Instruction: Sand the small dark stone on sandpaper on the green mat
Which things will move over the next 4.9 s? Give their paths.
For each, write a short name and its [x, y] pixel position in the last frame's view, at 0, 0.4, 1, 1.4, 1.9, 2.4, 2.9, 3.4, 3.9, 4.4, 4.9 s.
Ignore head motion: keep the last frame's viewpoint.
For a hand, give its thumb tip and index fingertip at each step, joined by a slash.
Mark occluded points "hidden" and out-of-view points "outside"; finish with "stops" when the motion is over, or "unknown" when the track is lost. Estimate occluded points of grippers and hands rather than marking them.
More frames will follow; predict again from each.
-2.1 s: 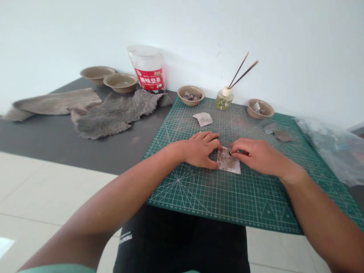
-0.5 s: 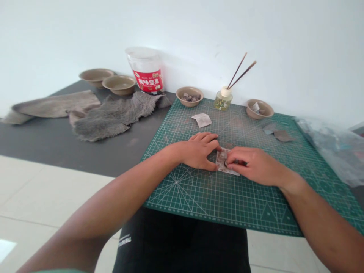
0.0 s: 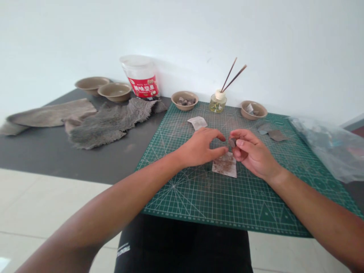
small dark stone: [232, 143] [231, 144] [233, 143] [233, 143] [234, 145] [234, 148] [236, 147] [239, 146] [236, 146] [239, 144] [238, 144]
left hand: [225, 149]/[225, 142] [232, 148]/[228, 141] [233, 150]/[235, 145] [232, 148]/[236, 140] [236, 150]/[236, 142] [237, 143]/[233, 147] [235, 154]/[242, 145] [236, 153]/[244, 142] [235, 151]/[242, 144] [235, 150]/[240, 142] [230, 150]/[242, 134]
right hand: [235, 142]/[231, 136] [237, 145]/[235, 138] [238, 145]/[234, 137] [237, 145]/[234, 134] [238, 146]/[233, 139] [236, 147]/[231, 143] [241, 149]/[232, 140] [247, 146]/[233, 141] [238, 146]/[231, 146] [244, 142]/[233, 144] [243, 143]/[236, 137]

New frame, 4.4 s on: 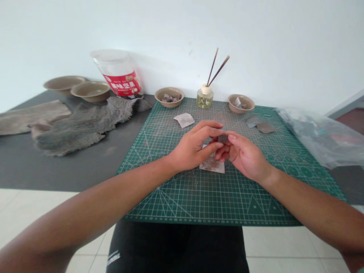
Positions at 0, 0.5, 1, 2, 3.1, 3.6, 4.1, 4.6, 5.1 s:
small dark stone: [223, 139] [223, 138] [212, 158] [205, 161] [209, 154] [204, 157] [205, 165] [210, 152] [208, 165]
left hand: [219, 145]/[224, 137] [214, 145]/[225, 128] [204, 170]/[212, 152] [202, 170]/[203, 152] stops
right hand: [228, 136]/[217, 139] [227, 137]/[221, 131] [212, 165]/[210, 161] [210, 163]/[206, 165] [211, 159]/[210, 163] [209, 161]/[207, 163] [208, 165]/[207, 167] [213, 159]/[211, 161] [212, 165]/[210, 166]

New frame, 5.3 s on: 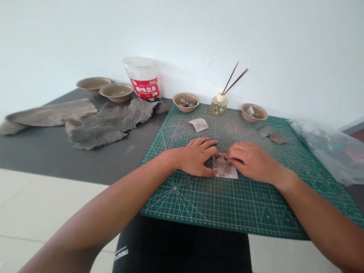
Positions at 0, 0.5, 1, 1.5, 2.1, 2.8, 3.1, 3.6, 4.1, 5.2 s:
small dark stone: [226, 158] [222, 170] [226, 158] [223, 173] [224, 164] [227, 165] [227, 160] [222, 172] [222, 157] [223, 159]
right hand: [228, 163]/[227, 166] [228, 170]/[225, 172] [229, 165]/[227, 166] [228, 176]/[224, 178] [227, 169]/[223, 170] [228, 170]/[226, 173] [229, 166]/[227, 169] [227, 173]/[224, 175] [229, 164]/[226, 166] [228, 165]/[226, 169]

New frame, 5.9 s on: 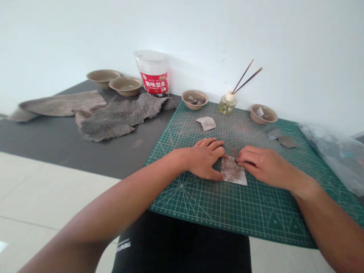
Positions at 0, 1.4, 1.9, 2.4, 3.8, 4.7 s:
small dark stone: [237, 160] [235, 160] [232, 176] [232, 159] [232, 158] [226, 163]
right hand: [238, 165]/[237, 169] [238, 166]/[237, 168] [234, 177]/[234, 179] [238, 166]/[236, 169] [237, 166]/[234, 170] [235, 168]/[232, 170]

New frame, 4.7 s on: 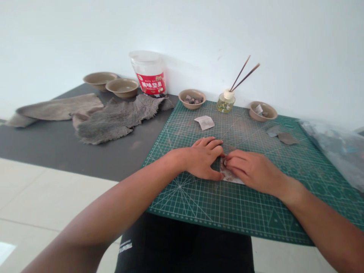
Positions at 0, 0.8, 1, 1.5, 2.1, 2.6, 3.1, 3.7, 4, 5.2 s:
small dark stone: [225, 162] [233, 164] [228, 163] [233, 172] [236, 162] [225, 170] [234, 156] [226, 167] [231, 171] [234, 157]
right hand: [234, 166]/[231, 169] [236, 170]/[234, 174] [236, 168]/[233, 171] [234, 175]/[234, 179] [238, 169]/[236, 172] [232, 171]/[230, 174] [238, 163]/[236, 166] [235, 168]/[232, 172] [236, 173]/[234, 176] [237, 164]/[235, 168]

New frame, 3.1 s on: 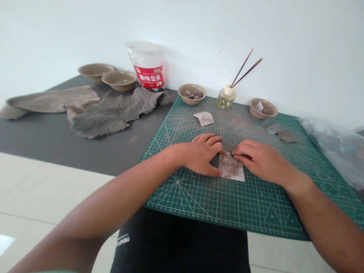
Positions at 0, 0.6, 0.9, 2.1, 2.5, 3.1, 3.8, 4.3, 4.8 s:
small dark stone: [233, 154] [225, 165] [229, 169] [233, 155] [233, 157] [234, 156] [235, 159] [226, 165] [236, 155]
right hand: [237, 161]/[235, 164] [233, 166]/[231, 170] [234, 170]/[233, 174] [236, 162]/[233, 165] [236, 163]/[234, 166] [236, 163]/[234, 167] [236, 165]/[235, 167] [234, 168]/[231, 171] [237, 161]/[235, 164]

